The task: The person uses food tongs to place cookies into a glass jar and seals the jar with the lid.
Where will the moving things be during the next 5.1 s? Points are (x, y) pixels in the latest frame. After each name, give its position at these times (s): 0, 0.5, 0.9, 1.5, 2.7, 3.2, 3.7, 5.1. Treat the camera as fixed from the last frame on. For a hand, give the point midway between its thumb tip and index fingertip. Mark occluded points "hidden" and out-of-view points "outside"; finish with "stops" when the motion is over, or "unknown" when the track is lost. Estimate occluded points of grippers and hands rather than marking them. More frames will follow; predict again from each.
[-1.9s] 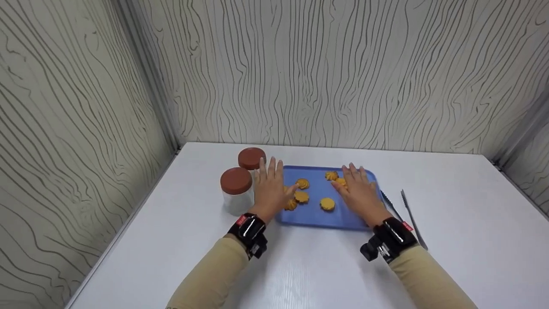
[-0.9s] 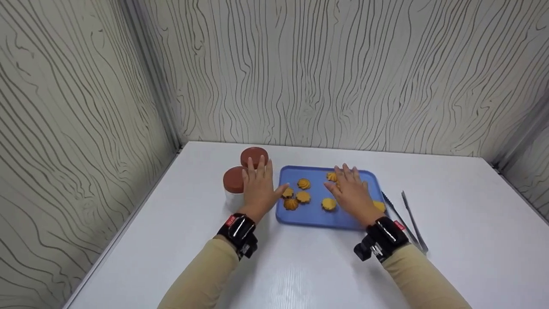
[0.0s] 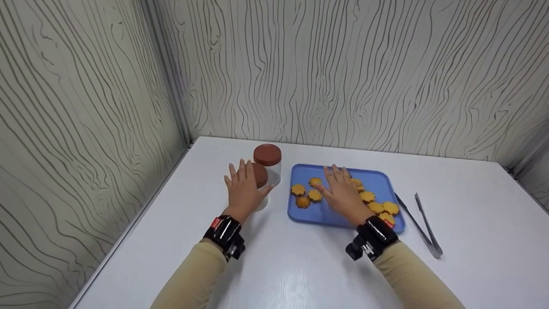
red-brown jar lid: (256, 174) (256, 174) (256, 174) (253, 175) (267, 179) stops
left hand: (268, 181) (257, 187) (252, 187) (261, 189) (274, 196) stops
right hand: (328, 184) (316, 184) (305, 186) (291, 187) (268, 187) (268, 187) (264, 186) (259, 189)

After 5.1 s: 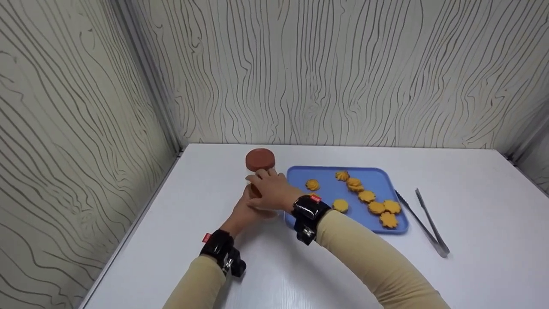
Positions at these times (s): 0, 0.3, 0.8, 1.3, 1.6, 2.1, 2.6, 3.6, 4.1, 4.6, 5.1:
red-brown jar lid: (261, 188) (260, 189) (262, 189) (286, 185) (300, 181) (328, 182) (347, 179) (387, 180) (404, 184) (419, 187) (432, 190)
right hand: (254, 198) (257, 197) (260, 202) (284, 195) (298, 190) (325, 189) (344, 186) (385, 187) (402, 190) (416, 193) (430, 196)

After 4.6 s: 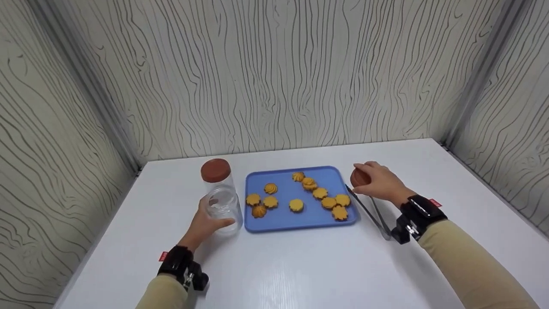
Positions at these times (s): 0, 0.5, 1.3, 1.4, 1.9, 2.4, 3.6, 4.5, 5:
red-brown jar lid: (362, 179) (373, 180) (386, 185) (386, 186) (389, 191) (388, 196) (390, 200) (393, 201) (395, 201)
right hand: (360, 185) (372, 186) (384, 190) (385, 192) (386, 197) (387, 200) (386, 201) (373, 206) (371, 213)

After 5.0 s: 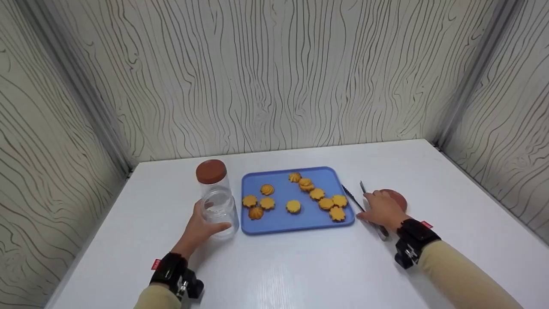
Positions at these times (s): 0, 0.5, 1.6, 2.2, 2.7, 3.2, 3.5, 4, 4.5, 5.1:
metal food tongs: (369, 211) (368, 212) (361, 192) (345, 196) (342, 200) (340, 201) (340, 199) (341, 193) (336, 190) (325, 187)
yellow flower-shaped cookie: (317, 194) (317, 194) (317, 194) (317, 194) (317, 194) (317, 193) (318, 192) (319, 184) (314, 180) (302, 177)
right hand: (367, 213) (370, 219) (369, 202) (354, 208) (351, 211) (350, 213) (349, 211) (351, 205) (347, 202) (335, 199)

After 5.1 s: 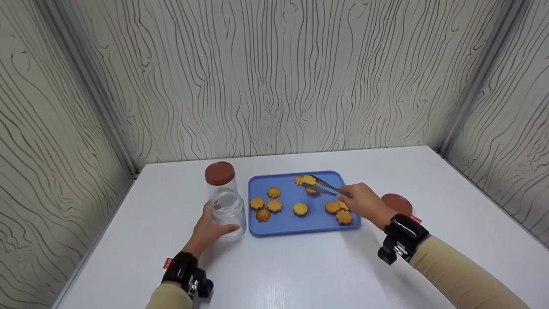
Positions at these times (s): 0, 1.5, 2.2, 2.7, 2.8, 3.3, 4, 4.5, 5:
metal food tongs: (332, 190) (288, 189) (270, 192) (260, 197) (259, 197) (255, 198) (271, 194) (286, 200) (294, 205)
yellow flower-shaped cookie: (309, 180) (263, 180) (244, 183) (235, 188) (234, 189) (229, 223) stops
right hand: (343, 202) (300, 203) (282, 202) (273, 211) (273, 212) (265, 210) (283, 206) (296, 213) (305, 220)

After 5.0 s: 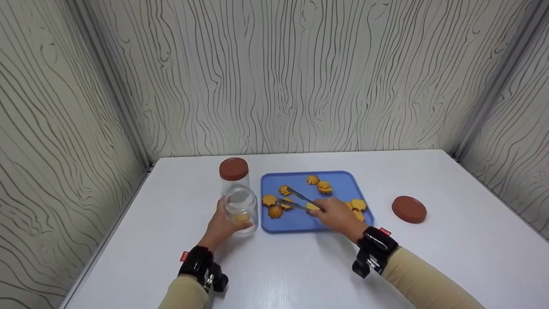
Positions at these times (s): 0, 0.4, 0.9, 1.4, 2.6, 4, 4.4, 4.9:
metal food tongs: (307, 203) (308, 206) (307, 208) (308, 210) (305, 197) (280, 191) (271, 194) (268, 195)
yellow flower-shaped cookie: (287, 203) (287, 203) (287, 203) (286, 203) (285, 188) (258, 181) (249, 184) (244, 186)
right hand: (318, 219) (318, 220) (318, 224) (317, 226) (314, 211) (291, 206) (285, 211) (279, 212)

